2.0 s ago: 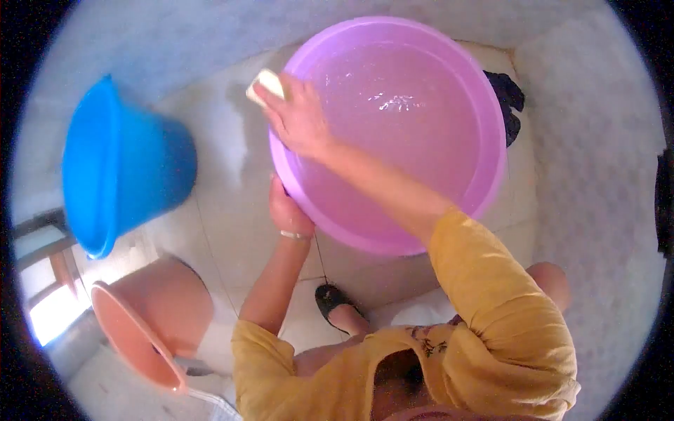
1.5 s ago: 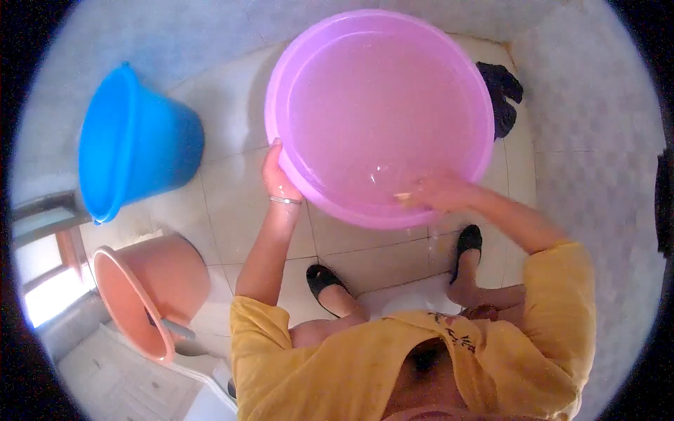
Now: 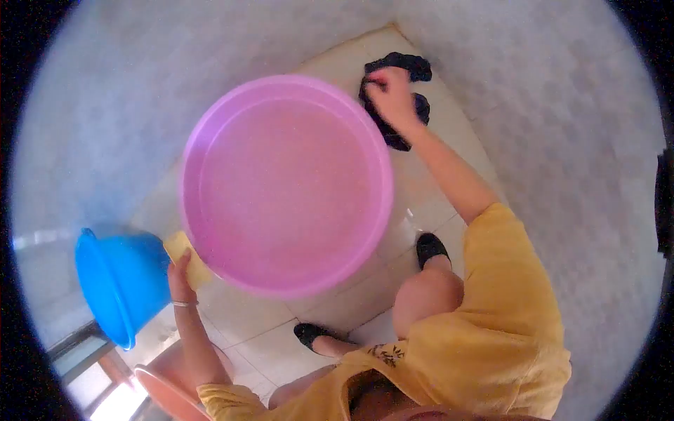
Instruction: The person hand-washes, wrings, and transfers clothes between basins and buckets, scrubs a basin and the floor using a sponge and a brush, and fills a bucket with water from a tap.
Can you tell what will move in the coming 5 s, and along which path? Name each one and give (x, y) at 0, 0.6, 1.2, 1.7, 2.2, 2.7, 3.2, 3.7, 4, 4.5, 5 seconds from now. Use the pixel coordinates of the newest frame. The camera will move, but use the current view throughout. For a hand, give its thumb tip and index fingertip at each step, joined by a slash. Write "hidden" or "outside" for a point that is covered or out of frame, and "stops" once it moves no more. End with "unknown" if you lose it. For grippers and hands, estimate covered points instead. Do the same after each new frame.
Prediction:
pink plastic basin: (286, 185) (285, 182) (290, 184) (289, 188) (293, 196) (292, 197) (299, 181) (298, 171) (298, 166) (292, 162) (305, 161)
yellow scrub brush: (187, 259) (196, 253) (179, 243) (177, 244) (183, 238) (182, 240) (187, 238) (188, 241) (189, 243) (184, 218) (184, 212)
dark navy garment: (400, 100) (386, 100) (380, 98) (375, 124) (375, 130) (374, 120) (452, 2) (463, 36) (467, 50) (620, 112) (570, 18)
left hand: (185, 253)/(184, 244) (193, 245)/(189, 236) (175, 230)/(175, 221) (175, 231)/(178, 222) (181, 224)/(179, 214) (180, 229)/(182, 217) (181, 228)/(184, 219) unknown
right hand: (361, 95)/(367, 88) (394, 79)/(391, 77) (372, 115)/(369, 118) (395, 164)/(390, 153) (391, 166)/(385, 157) (394, 156)/(393, 146) outside unknown

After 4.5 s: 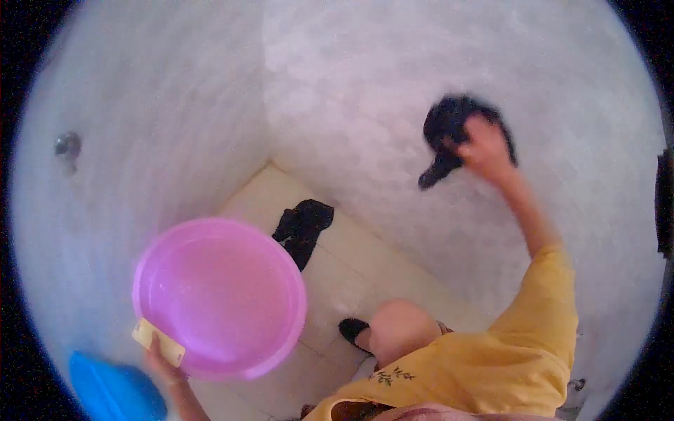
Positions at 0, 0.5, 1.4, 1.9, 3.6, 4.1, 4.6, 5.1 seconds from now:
pink plastic basin: (219, 298) (226, 296) (247, 319) (244, 332) hidden (242, 321) (239, 343) (235, 330)
yellow scrub brush: (158, 342) (157, 335) (165, 327) (165, 366) hidden (182, 372) (182, 357) (294, 341)
dark navy garment: (458, 132) (388, 95) (319, 261) (319, 262) hidden (294, 251) (308, 301) (308, 301)
left hand: (148, 341)/(149, 333) (152, 328)/(156, 322) (164, 319)/(163, 316) (162, 356)/(161, 352) unknown
right hand: (449, 150)/(449, 133) (398, 118)/(385, 103) (301, 284)/(294, 268) (312, 280)/(301, 280) unknown

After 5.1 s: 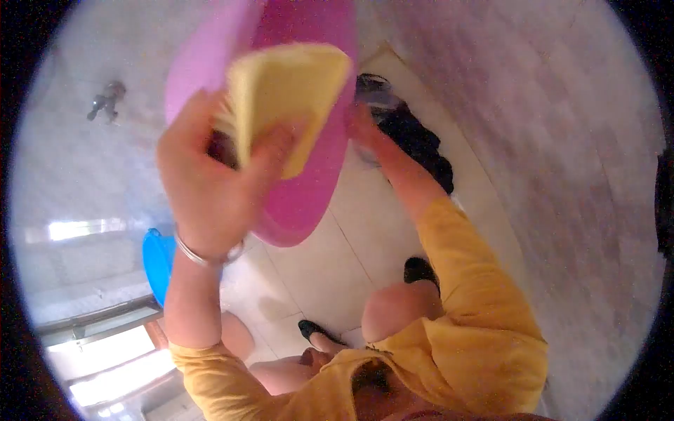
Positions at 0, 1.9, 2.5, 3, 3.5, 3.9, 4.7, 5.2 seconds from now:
pink plastic basin: (279, 132) hidden (270, 186) (273, 136) (251, 207) (261, 181) (267, 174) (283, 167)
yellow scrub brush: (282, 105) hidden (192, 258) (186, 83) (148, 233) (196, 265) (356, 132) (344, 71)
dark navy garment: (409, 132) hidden (399, 107) stops

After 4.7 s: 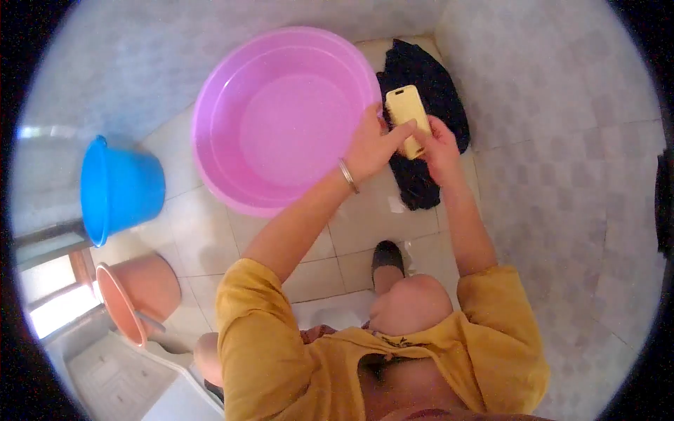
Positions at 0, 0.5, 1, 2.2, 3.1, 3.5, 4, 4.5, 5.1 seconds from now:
yellow scrub brush: (408, 121) (391, 51) (381, 50) (381, 50) hidden hidden hidden hidden hidden
dark navy garment: (430, 105) (430, 105) (427, 116) (524, 100) hidden hidden hidden hidden hidden
left hand: (403, 126)/(384, 116) (329, 203)/(313, 170) (410, 204)/(414, 190) (561, 188)/(551, 132) unknown
right hand: (416, 128)/(413, 119) (407, 62)/(416, 60) (464, 140)/(465, 140) (592, 188)/(605, 180) unknown

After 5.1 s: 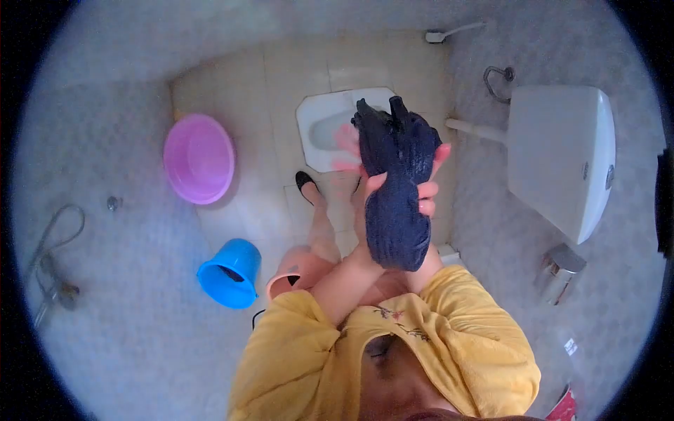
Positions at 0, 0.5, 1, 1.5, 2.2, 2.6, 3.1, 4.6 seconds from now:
dark navy garment: (397, 184) (383, 160) (380, 137) (417, 129) (418, 146) (386, 168) (364, 172) (340, 207)
left hand: (383, 175)/(437, 157) (389, 188)/(395, 170) (373, 170)/(355, 148) (353, 149)/(394, 157) (435, 221)/(461, 192) (437, 266)/(450, 257) (404, 233)/(404, 228) (342, 171)/(370, 168)
right hand: (402, 154)/(375, 132) (387, 132)/(376, 124) (371, 134)/(394, 125) (437, 148)/(425, 114) (425, 149)/(408, 151) (386, 175)/(371, 146) (351, 177)/(358, 156) (392, 141)/(359, 112)

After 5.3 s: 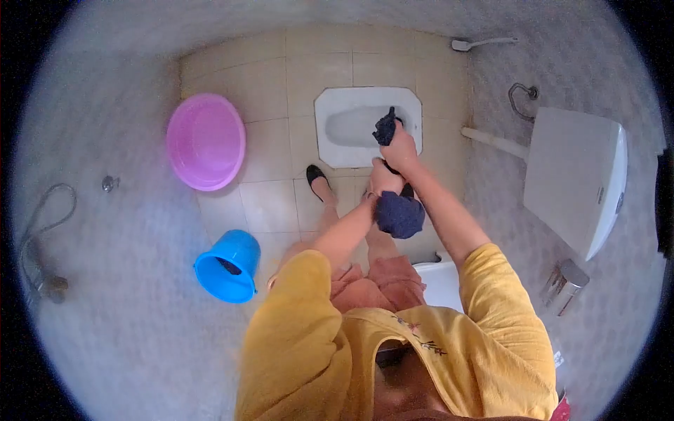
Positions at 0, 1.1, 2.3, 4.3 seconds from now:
dark navy garment: (396, 184) (441, 214) (404, 160) (431, 191)
left hand: (406, 169)/(390, 162) (425, 154)/(459, 158) (365, 140)/(383, 134) (415, 174)/(435, 158)
right hand: (378, 140)/(392, 120) (506, 157)/(480, 134) (457, 173)/(453, 126) (461, 235)/(438, 190)

